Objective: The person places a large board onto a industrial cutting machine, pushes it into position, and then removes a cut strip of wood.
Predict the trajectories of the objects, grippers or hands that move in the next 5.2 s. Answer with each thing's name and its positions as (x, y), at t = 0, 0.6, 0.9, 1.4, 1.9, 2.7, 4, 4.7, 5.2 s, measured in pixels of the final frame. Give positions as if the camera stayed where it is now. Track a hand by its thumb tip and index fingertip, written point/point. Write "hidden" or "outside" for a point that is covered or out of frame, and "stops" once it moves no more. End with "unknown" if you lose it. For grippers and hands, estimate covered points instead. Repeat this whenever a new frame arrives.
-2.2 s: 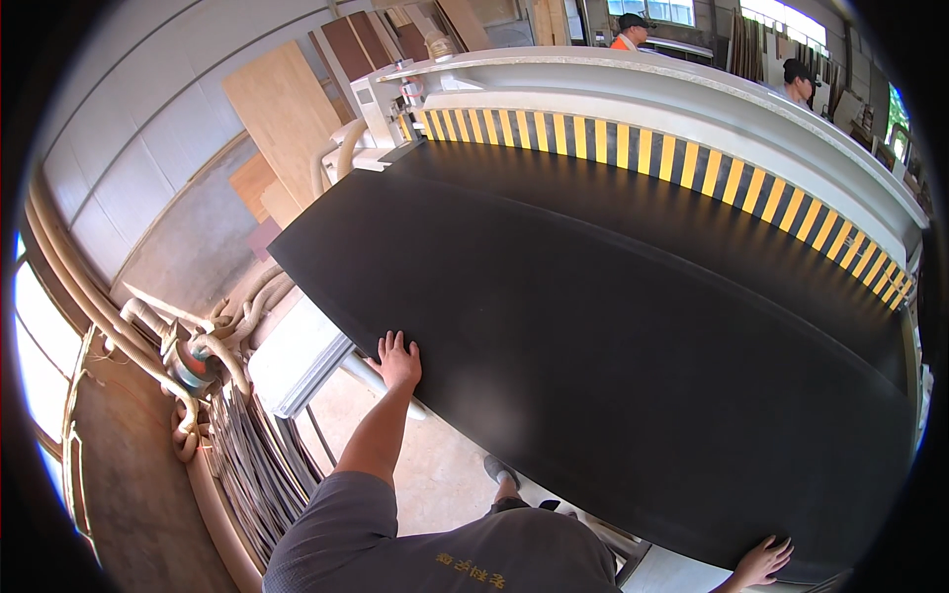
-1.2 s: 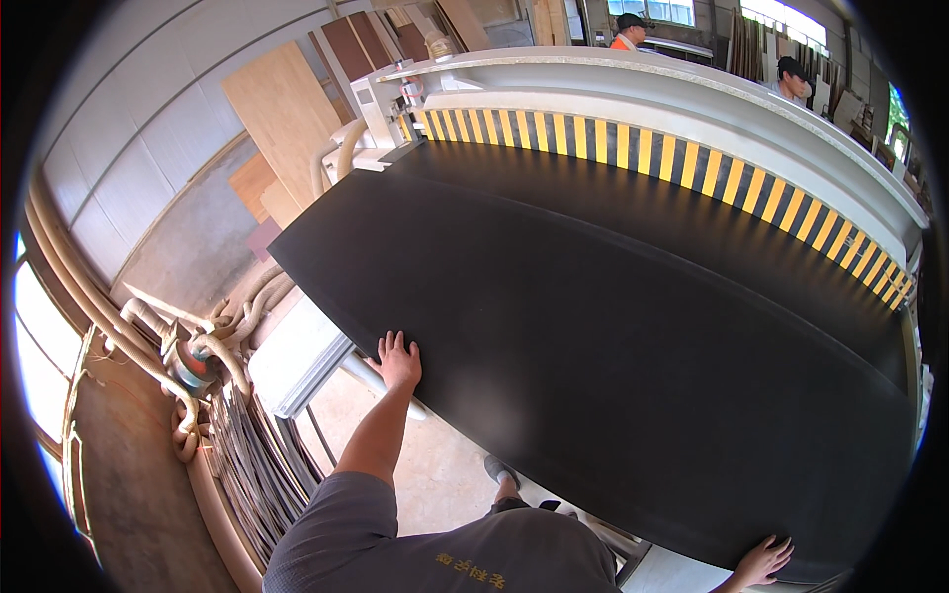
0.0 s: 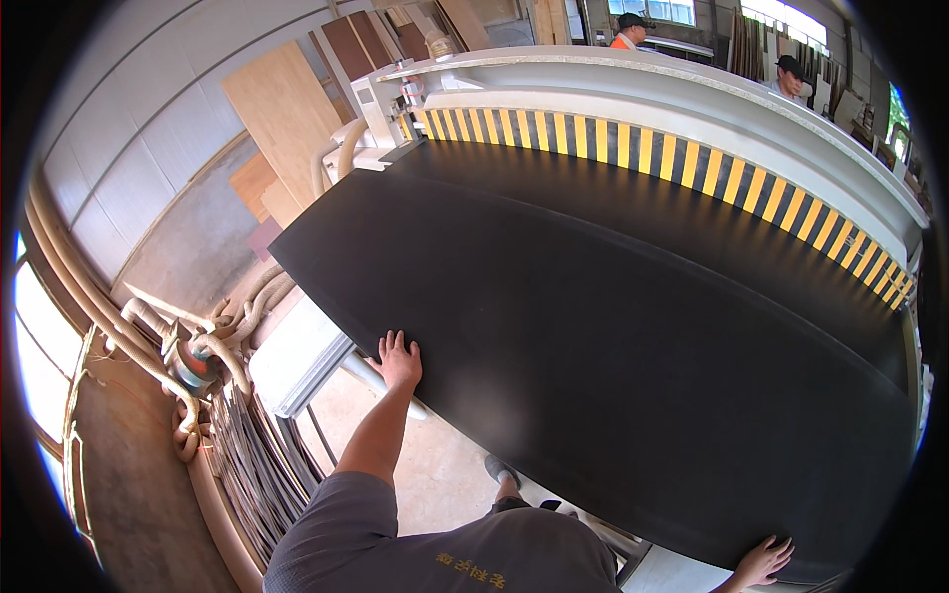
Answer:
large black board: hidden (593, 348) (593, 348) (593, 348) (590, 341) (584, 317) (674, 291) (719, 264) (722, 262)

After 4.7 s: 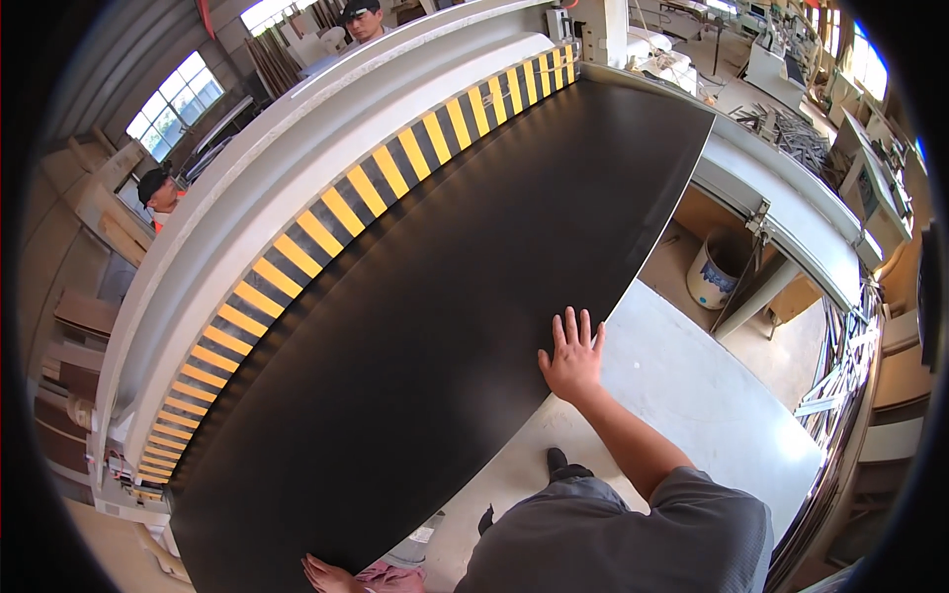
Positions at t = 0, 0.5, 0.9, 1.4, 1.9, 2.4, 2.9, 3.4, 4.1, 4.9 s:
large black board: (423, 329) (419, 307) (421, 292) (430, 277) (415, 271) (416, 256) (372, 254) (321, 285) hidden hidden
left hand: (308, 555)/(302, 556) (296, 525)/(291, 528) (303, 486)/(289, 492) (322, 476)/(304, 483) (373, 436)/(360, 428) (425, 424)/(395, 413) (381, 354)/(355, 336) (343, 286)/(325, 285) (675, 408)/(679, 379) (765, 382)/(755, 369)
right hand: (544, 349)/(562, 313) (522, 336)/(539, 300) (514, 316)/(528, 285) (500, 307)/(514, 279) (495, 325)/(502, 302) (489, 319)/(495, 306) (430, 263)/(440, 246) (666, 482)/(695, 471) outside outside

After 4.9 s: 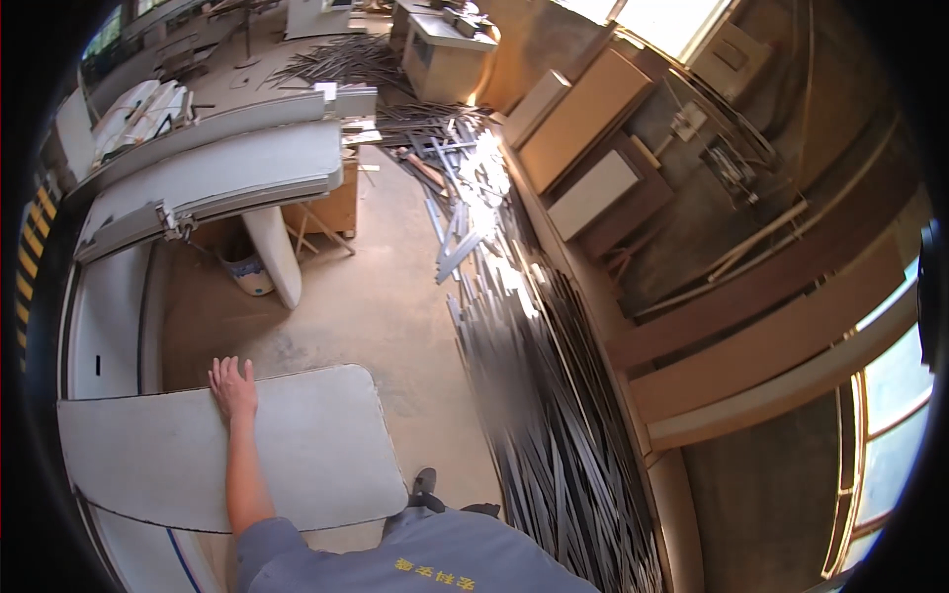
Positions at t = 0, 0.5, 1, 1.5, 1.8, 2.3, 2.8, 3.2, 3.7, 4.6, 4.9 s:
left hand: (248, 362)/(235, 359) (250, 373)/(234, 375) (249, 383)/(227, 386) (245, 378)/(225, 386) (176, 382)/(158, 388) (65, 412)/(57, 422) (47, 360)/(47, 376) (44, 356)/(45, 364) (47, 345)/(42, 360) (49, 367)/(51, 377) (43, 356)/(45, 368)
right hand: (537, 556)/(539, 559) (541, 361)/(544, 363) (358, 194)/(351, 174) (243, 194)/(240, 183) (188, 199)/(187, 192) (131, 227)/(128, 219) (115, 229)/(118, 213) (113, 231)/(115, 211) unknown

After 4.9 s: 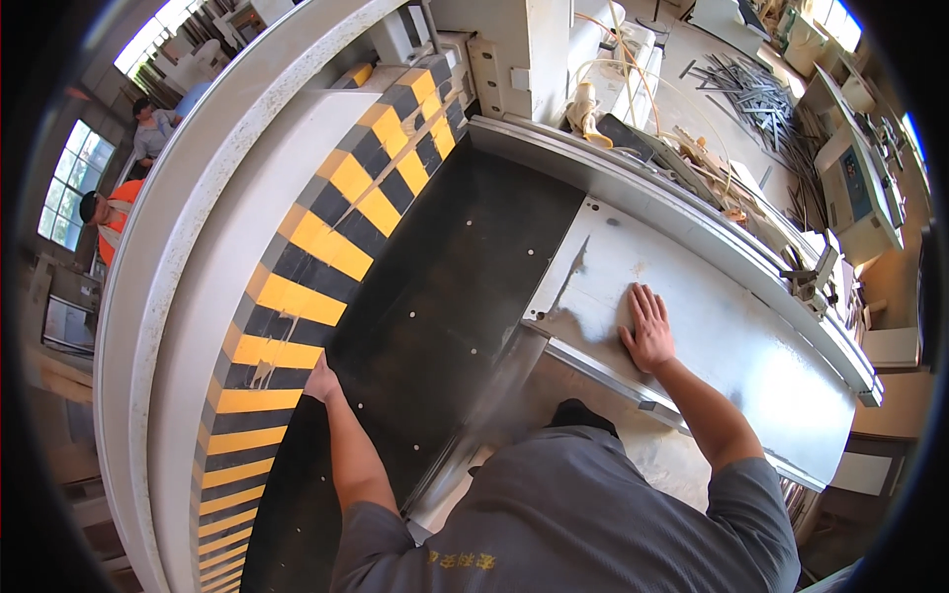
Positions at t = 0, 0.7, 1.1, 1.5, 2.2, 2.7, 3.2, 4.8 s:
small black panel with pale edges: (391, 252) (404, 242) (391, 251) (376, 274) (377, 267) hidden hidden hidden
left hand: (320, 349)/(315, 356) (326, 348)/(326, 360) (326, 359)/(327, 360) (338, 360)/(340, 357) (448, 411)/(432, 401) (459, 423)/(436, 406) unknown
right hand: (624, 328)/(636, 289) (628, 328)/(642, 290) (628, 327)/(640, 289) (632, 319)/(645, 282) (731, 311)/(755, 308) (737, 312)/(761, 310) unknown

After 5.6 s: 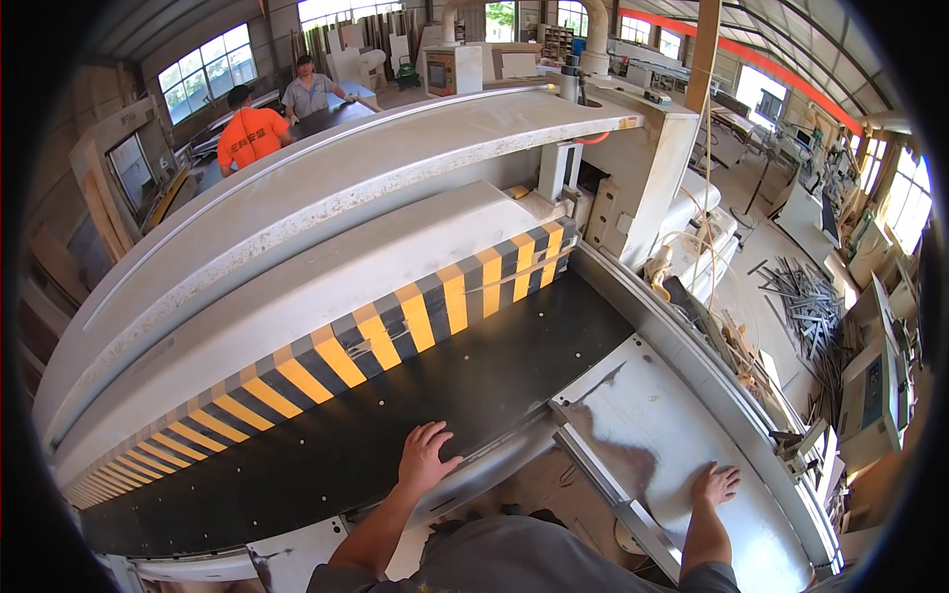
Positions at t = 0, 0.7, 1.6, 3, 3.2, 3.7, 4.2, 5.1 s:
thin wood offcut strip: hidden hidden hidden hidden hidden (471, 323) (506, 342) (790, 361)

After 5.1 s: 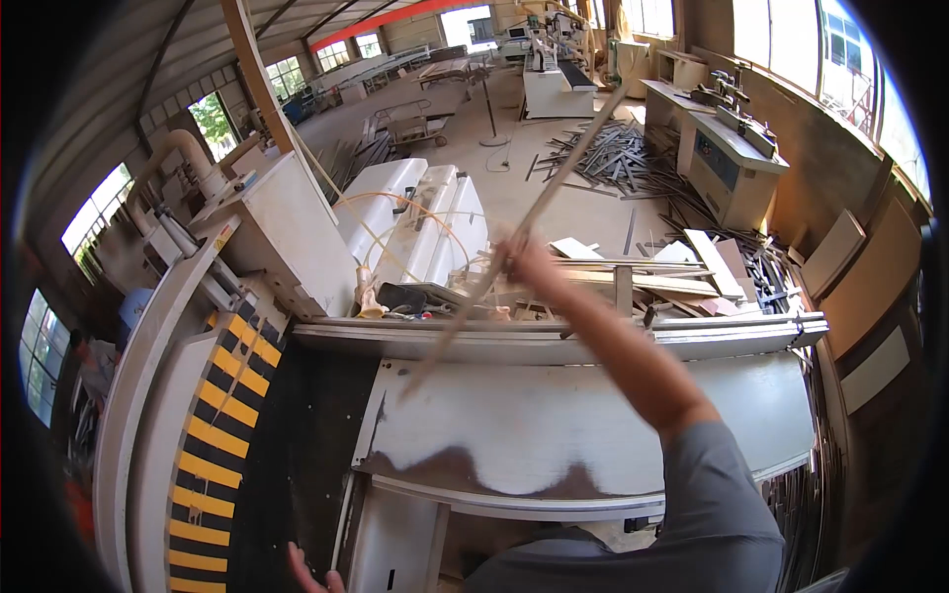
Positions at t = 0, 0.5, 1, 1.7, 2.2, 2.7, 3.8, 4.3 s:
left hand: (330, 568)/(294, 547) outside outside outside outside outside outside outside
right hand: (496, 245)/(503, 254) (551, 330)/(552, 306) (598, 419)/(603, 388) (596, 405)/(599, 379) (595, 409)/(595, 380) (564, 425)/(555, 399) (467, 405)/(463, 380) (459, 418)/(452, 392)

